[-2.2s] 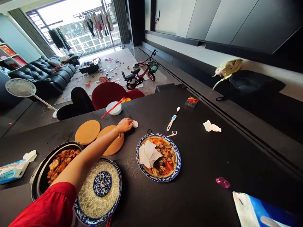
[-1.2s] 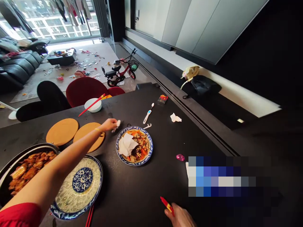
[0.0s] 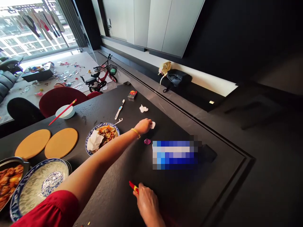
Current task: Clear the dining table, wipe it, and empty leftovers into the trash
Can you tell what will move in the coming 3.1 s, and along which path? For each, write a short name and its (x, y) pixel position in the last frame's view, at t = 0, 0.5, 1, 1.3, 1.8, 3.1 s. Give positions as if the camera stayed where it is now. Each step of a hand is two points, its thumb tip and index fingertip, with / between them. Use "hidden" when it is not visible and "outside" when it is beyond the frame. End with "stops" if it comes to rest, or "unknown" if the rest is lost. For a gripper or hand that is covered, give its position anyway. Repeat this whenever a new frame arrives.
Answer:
crumpled white tissue: (152, 125) (136, 129) outside (81, 205) (100, 204) (37, 209)
bunch of red chopsticks: (134, 187) (133, 186) (137, 171) (138, 172) (138, 171) (140, 167)
left hand: (149, 127)/(151, 127) (137, 129)/(138, 130) outside (79, 213)/(83, 209) (97, 211)/(99, 210) (35, 216)/(38, 213)
right hand: (138, 190)/(137, 191) (137, 188)/(138, 189) (136, 177)/(142, 180) (136, 176)/(142, 179) (136, 176)/(142, 179) (138, 171)/(144, 175)

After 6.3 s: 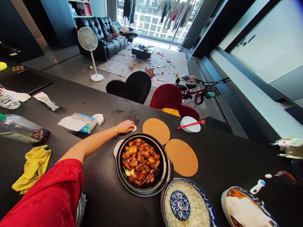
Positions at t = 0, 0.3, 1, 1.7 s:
crumpled white tissue: (134, 128) (129, 129) (104, 127) (152, 180)
bunch of red chopsticks: hidden hidden (125, 189) outside
left hand: (133, 129)/(133, 131) (127, 131)/(128, 132) (102, 129)/(105, 129) (159, 181)/(156, 174)

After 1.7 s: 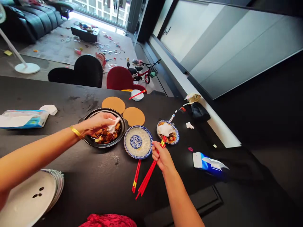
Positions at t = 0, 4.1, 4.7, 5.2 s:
bunch of red chopsticks: (151, 169) (157, 153) (153, 164) (143, 167)
yellow cloth: hidden outside (72, 191) (62, 202)
left hand: (116, 122)/(115, 122) outside (73, 199)/(73, 190) (61, 215)/(54, 207)
right hand: (153, 142)/(153, 144) (147, 160)/(148, 157) (138, 163)/(133, 157) (128, 172)/(125, 174)

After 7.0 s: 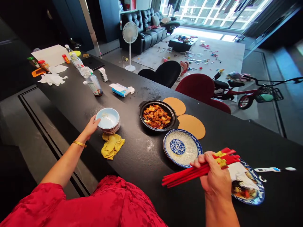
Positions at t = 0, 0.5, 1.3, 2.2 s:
bunch of red chopsticks: (201, 168) (139, 146) (195, 190) (198, 186)
stack of white bowls: (108, 120) (113, 123) (168, 140) (186, 156)
left hand: (101, 118)/(100, 115) (101, 113)/(111, 119) unknown
right hand: (204, 152)/(205, 155) (128, 132)/(129, 128) (177, 152)/(178, 151) (202, 158)/(202, 161)

